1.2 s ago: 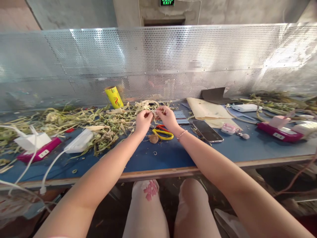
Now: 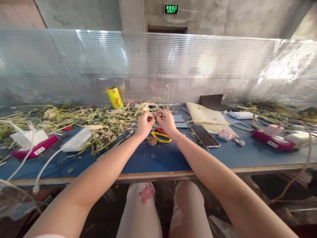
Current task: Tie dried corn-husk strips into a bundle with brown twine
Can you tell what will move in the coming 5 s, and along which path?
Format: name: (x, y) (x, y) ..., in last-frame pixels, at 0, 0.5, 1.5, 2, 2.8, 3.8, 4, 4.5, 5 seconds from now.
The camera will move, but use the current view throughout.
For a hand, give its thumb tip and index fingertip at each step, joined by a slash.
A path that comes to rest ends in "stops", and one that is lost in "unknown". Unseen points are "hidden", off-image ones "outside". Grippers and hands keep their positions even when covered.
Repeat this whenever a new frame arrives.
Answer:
left hand: (154, 119)/(154, 119) (153, 115)/(153, 118) (152, 112)/(150, 117) (151, 113)/(150, 117) (149, 114)/(149, 118) (152, 111)/(152, 118) (151, 111)/(151, 117) (149, 112)/(148, 117) (149, 111)/(148, 115)
right hand: (157, 116)/(156, 115) (155, 116)/(155, 114) (161, 109)/(161, 113) (159, 112)/(158, 114) (156, 114)/(155, 117) (158, 113)/(158, 115) (158, 113)/(158, 115) (154, 116)/(154, 120) (156, 112)/(156, 117)

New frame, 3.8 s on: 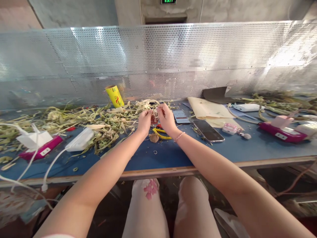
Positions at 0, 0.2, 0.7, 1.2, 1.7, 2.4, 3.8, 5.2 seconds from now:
left hand: (152, 107)/(153, 115) (151, 108)/(151, 114) (149, 108)/(148, 114) (149, 107)/(148, 112) (151, 109)/(150, 111) (151, 106)/(150, 110) (148, 107)/(147, 110) (143, 106)/(144, 111)
right hand: (158, 109)/(158, 112) (159, 109)/(158, 111) (154, 112)/(155, 116) (156, 108)/(156, 113) (160, 106)/(161, 111) (161, 105)/(162, 110) (158, 108)/(159, 115) (152, 113)/(158, 119)

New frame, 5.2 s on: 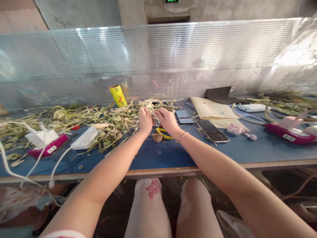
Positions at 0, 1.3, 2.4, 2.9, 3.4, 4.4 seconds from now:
left hand: (147, 105)/(148, 110) (156, 105)/(154, 111) (153, 104)/(153, 108) (153, 105)/(152, 110) (154, 108)/(153, 112) (150, 104)/(150, 111)
right hand: (156, 112)/(162, 118) (160, 110)/(164, 116) (160, 108)/(165, 115) (159, 109)/(162, 116) (157, 111)/(162, 118) (150, 118)/(156, 120)

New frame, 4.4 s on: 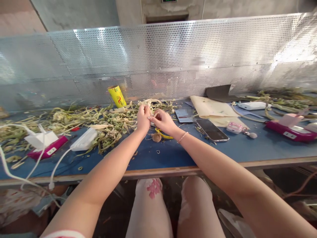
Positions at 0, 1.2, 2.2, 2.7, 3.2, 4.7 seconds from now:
small corn-husk bundle with brown twine: (151, 114) (151, 115) (154, 113) (157, 114) (154, 113) (156, 114)
left hand: (149, 105)/(149, 111) (149, 105)/(148, 111) (153, 106)/(151, 112) (156, 108)/(152, 114) (150, 105)/(148, 113) (155, 115)/(152, 109)
right hand: (149, 118)/(155, 120) (152, 121)/(155, 122) (158, 111)/(158, 114) (160, 109)/(160, 112) (157, 110)/(158, 113) (158, 117)/(154, 114)

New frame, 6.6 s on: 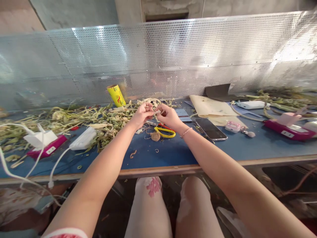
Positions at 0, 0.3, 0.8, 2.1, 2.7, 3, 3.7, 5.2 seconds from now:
left hand: (156, 112)/(151, 107) (156, 105)/(153, 112) (151, 106)/(148, 112) (148, 105)/(147, 111) (147, 105)/(147, 112) (149, 107)/(148, 110) (155, 112)/(152, 108) (155, 118)/(145, 114)
right hand: (158, 116)/(156, 113) (157, 118)/(154, 116) (152, 117)/(156, 114) (152, 121)/(152, 118) (155, 123)/(153, 119) (151, 120)/(154, 118) (156, 116)/(152, 112) (159, 120)/(159, 115)

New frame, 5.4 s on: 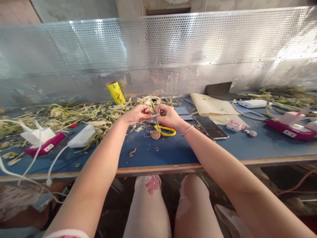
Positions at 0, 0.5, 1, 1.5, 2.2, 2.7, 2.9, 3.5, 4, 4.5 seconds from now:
small corn-husk bundle with brown twine: (155, 114) (156, 110) (155, 110) (157, 109) (156, 108) (153, 107) (152, 106) (156, 107) (156, 110) (152, 112)
left hand: (153, 118)/(145, 113) (159, 108)/(154, 111) (156, 103)/(154, 110) (156, 102)/(154, 109) (152, 101)/(151, 108) (146, 98)/(146, 106) (147, 98)/(146, 107) (154, 104)/(149, 105) (156, 112)/(152, 114) (153, 115)/(151, 115)
right hand: (158, 119)/(159, 115) (155, 118)/(157, 110) (155, 106)/(160, 114) (158, 105)/(162, 112) (159, 103)/(163, 111) (158, 103)/(160, 110) (158, 103)/(159, 111) (162, 105)/(162, 113) (160, 105)/(161, 112) (155, 107)/(156, 113)

